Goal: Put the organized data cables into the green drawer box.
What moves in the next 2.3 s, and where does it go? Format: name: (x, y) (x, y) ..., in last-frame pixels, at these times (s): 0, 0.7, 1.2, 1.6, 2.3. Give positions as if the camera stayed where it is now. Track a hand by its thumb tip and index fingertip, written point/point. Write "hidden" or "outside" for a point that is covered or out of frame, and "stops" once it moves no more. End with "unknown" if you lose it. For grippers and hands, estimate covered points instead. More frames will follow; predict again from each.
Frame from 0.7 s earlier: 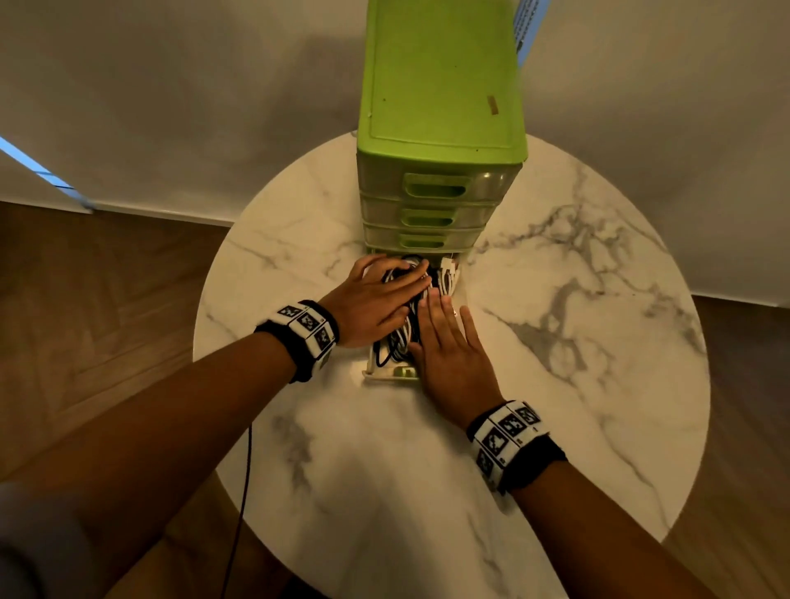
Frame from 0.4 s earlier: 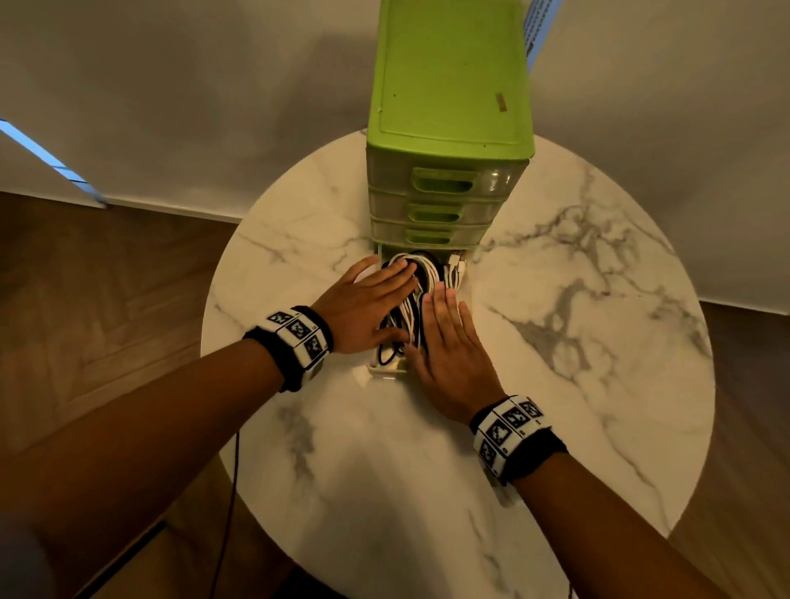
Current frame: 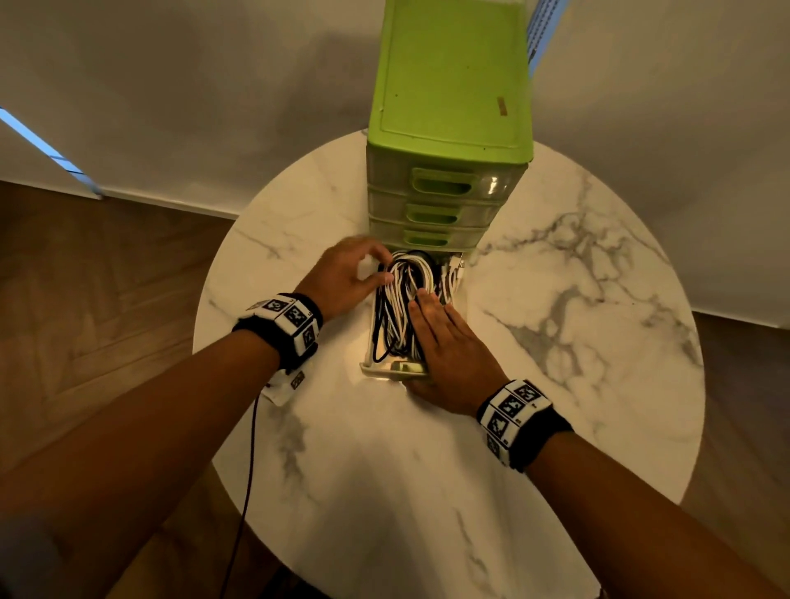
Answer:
translucent drawer with green handle: (407, 326) (411, 283) (413, 283) (412, 281) (425, 271)
bundle of black and white cables: (409, 300) (404, 268) (409, 270) (410, 269) (428, 258)
left hand: (391, 277)/(389, 260) (390, 238)/(374, 206) (413, 265)/(376, 204) stops
right hand: (403, 380)/(416, 306) (412, 320)/(414, 246) (418, 317)/(423, 256) (415, 314)/(431, 263) (444, 295)/(483, 246)

